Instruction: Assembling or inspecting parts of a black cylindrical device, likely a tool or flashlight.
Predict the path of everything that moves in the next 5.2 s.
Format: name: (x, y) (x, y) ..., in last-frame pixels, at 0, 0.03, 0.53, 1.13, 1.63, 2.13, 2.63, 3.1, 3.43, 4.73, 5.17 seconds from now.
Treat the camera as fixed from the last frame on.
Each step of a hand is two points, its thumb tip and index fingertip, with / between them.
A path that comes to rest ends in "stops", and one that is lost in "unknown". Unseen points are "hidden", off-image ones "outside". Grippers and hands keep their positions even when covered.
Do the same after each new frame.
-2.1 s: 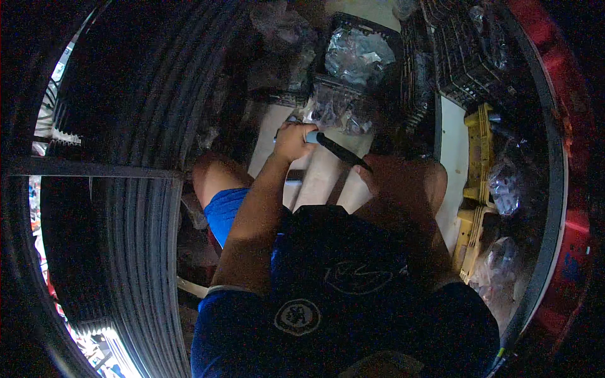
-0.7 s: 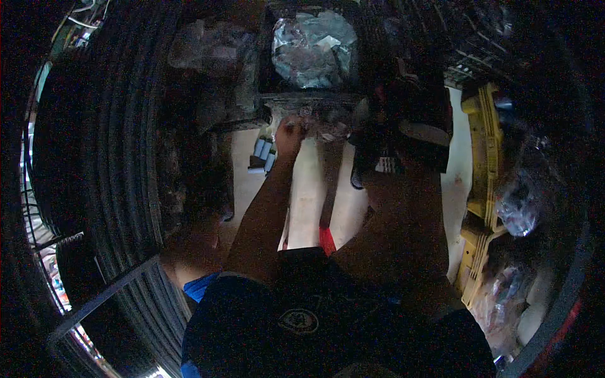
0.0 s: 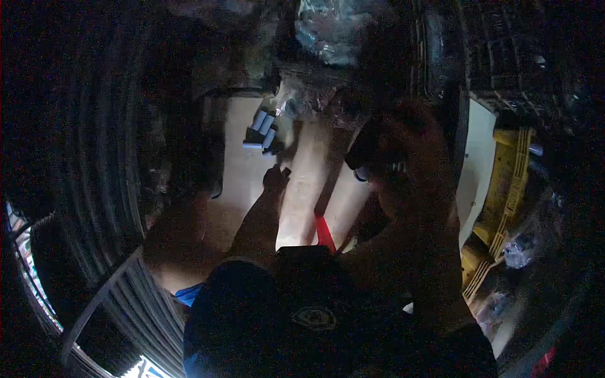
black cloth with white print: (376, 142) (378, 137) (413, 214) (325, 259) (308, 256) (301, 168) (302, 182) (298, 191) (320, 153) (320, 176) (316, 193)
short gray-blue pipe coupling: (285, 173) (287, 171) (307, 149) (303, 210) (307, 195) (312, 181) (272, 178) (296, 170) (309, 165) hidden hidden
left hand: (288, 179)/(280, 169) (289, 176)/(282, 167) (307, 192)/(307, 149) (307, 242)/(307, 217) (292, 210)/(303, 194) (301, 210)/(298, 178) (276, 193)/(273, 171) (284, 202)/(288, 182) (316, 224)/(310, 192) (295, 209)/(295, 204) (299, 202)/(304, 189)
right hand: (411, 136)/(424, 111) (412, 135)/(425, 109) (420, 196)/(436, 142) (322, 238)/(335, 221) (301, 247)/(302, 232) (300, 201)/(301, 161) (320, 177)/(305, 166) (293, 193)/(294, 166) (325, 151)/(325, 142) (315, 178)/(313, 159) (305, 210)/(308, 175)

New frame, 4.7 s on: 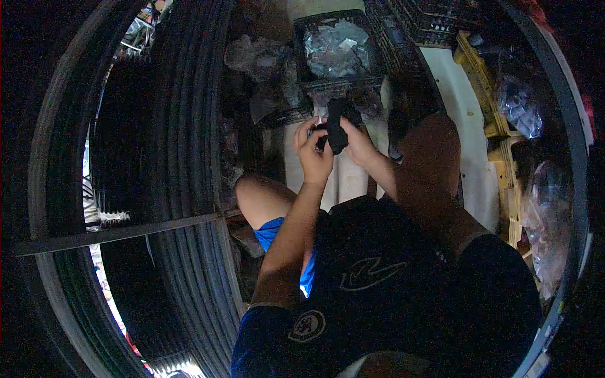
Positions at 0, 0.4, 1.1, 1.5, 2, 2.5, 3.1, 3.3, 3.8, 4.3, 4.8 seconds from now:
black cloth with white print: (339, 123) (335, 123) (332, 132) (337, 125) (346, 120) (334, 128) (342, 108) (343, 123) (368, 139) (339, 140) (350, 144)
short gray-blue pipe coupling: hidden hidden hidden hidden (322, 132) (314, 124) (304, 115) (288, 117) (291, 119) (300, 119) (310, 121)
left hand: (328, 141)/(325, 135) (332, 143)/(334, 137) (337, 140)/(304, 120) (331, 133)/(338, 128) (334, 137)/(328, 135) (340, 138)/(331, 124) (300, 124)/(297, 112) (282, 124)/(279, 113) (280, 126)/(282, 114) (281, 120)/(291, 112) (307, 119)/(306, 113)
right hand: (335, 122)/(332, 115) (331, 134)/(328, 116) (326, 134)/(323, 125) (334, 124)/(330, 117) (350, 106)/(343, 107) (332, 116)/(335, 107) (355, 99)/(355, 82) (353, 100)/(344, 83) (364, 102)/(365, 96) (351, 103)/(357, 104) (340, 108)/(338, 107)

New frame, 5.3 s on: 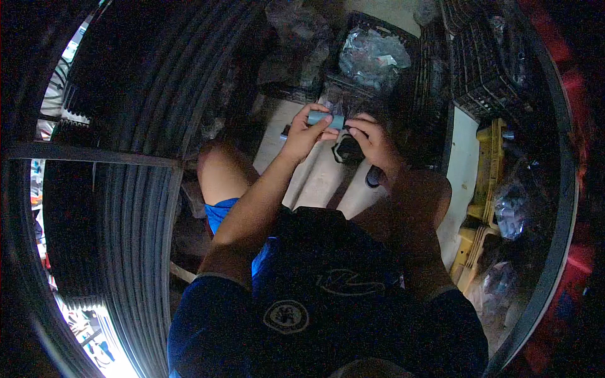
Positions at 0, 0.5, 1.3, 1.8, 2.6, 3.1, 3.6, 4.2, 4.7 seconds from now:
black cloth with white print: (348, 147) (351, 158) (335, 145) (341, 152) (343, 167) (355, 140) (355, 171) (341, 146) (343, 169)
short gray-blue pipe coupling: (326, 120) (331, 126) (322, 118) (327, 120) (324, 115) (326, 119) (330, 136) (327, 119) (334, 133)
left hand: (329, 119)/(328, 111) (332, 123)/(333, 117) (323, 114)/(324, 111) (330, 118)/(328, 112) (326, 113)/(325, 107) (327, 115)/(327, 111) (336, 137)/(336, 128) (330, 116)/(330, 112) (337, 131)/(339, 123)
right hand: (352, 130)/(348, 122) (347, 130)/(352, 125) (343, 136)/(340, 121) (351, 128)/(350, 122) (358, 124)/(353, 114) (349, 127)/(352, 122) (341, 139)/(344, 130) (351, 125)/(352, 115) (345, 137)/(347, 125)

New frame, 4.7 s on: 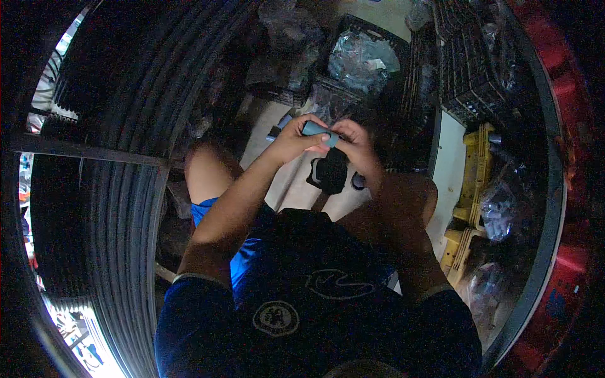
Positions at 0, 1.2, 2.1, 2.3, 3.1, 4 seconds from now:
black cloth with white print: (329, 171) (288, 123) (262, 114) (263, 117) (283, 120) (246, 93)
short gray-blue pipe coupling: (320, 134) (331, 139) (294, 138) (295, 149) (365, 100) hidden
left hand: (324, 132)/(326, 124) (203, 79)/(210, 80) (248, 78)/(245, 84) (248, 82)/(235, 87) (266, 90)/(257, 81) (240, 62)/(233, 60)
right hand: (331, 139)/(334, 127) (339, 145)/(335, 136) (292, 152)/(303, 153) (291, 163)/(304, 168) (364, 102)/(374, 91) (293, 168)/(295, 163)

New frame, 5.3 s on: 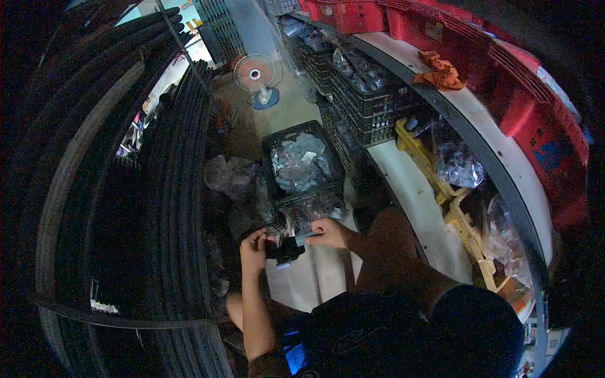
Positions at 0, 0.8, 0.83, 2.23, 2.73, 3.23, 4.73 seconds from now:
black cloth with white print: (283, 249) (290, 247) (291, 245) (298, 253) (288, 243) (297, 266) (290, 233)
short gray-blue pipe coupling: (306, 238) (304, 215) (304, 214) (300, 225) (305, 235) (305, 247) hidden
left hand: (263, 235)/(265, 229) (276, 238)/(273, 226) (276, 237)/(271, 226) (292, 242)/(287, 228) (278, 229)/(274, 227) (269, 229)/(258, 228) (277, 231)/(288, 232)
right hand: (305, 239)/(318, 232) (305, 218)/(302, 208) (306, 218)/(302, 206) (304, 227)/(304, 217) (301, 237)/(297, 233) (303, 256)/(299, 253) (296, 244)/(287, 226)

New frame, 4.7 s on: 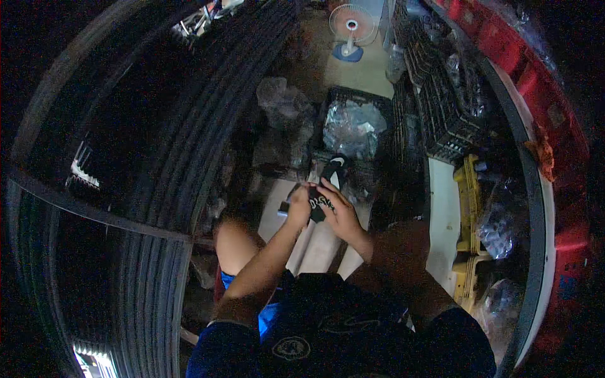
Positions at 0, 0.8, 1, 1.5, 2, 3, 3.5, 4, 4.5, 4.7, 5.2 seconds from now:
black cloth with white print: (321, 194) (323, 198) (327, 196) (329, 190) (335, 195) (343, 196) (337, 195) (338, 197) (341, 197) (333, 200) (328, 205)
left hand: (309, 183)/(317, 190) (318, 188)/(317, 179) (324, 192)/(320, 180) (320, 189)/(325, 185) (327, 194)/(324, 197) (344, 211)/(338, 193) (336, 206)/(330, 194) (339, 206)/(333, 192) (347, 212)/(336, 192) (337, 211)/(328, 191) (321, 213)/(315, 199)
right hand: (322, 208)/(324, 186) (315, 207)/(314, 199) (322, 202)/(321, 195) (330, 191)/(326, 190) (332, 190)/(327, 192) (350, 182)/(344, 181) (332, 189)/(337, 175) (344, 178)/(347, 182) (354, 178)/(354, 179) (339, 183)/(337, 182) (323, 207)/(330, 190)

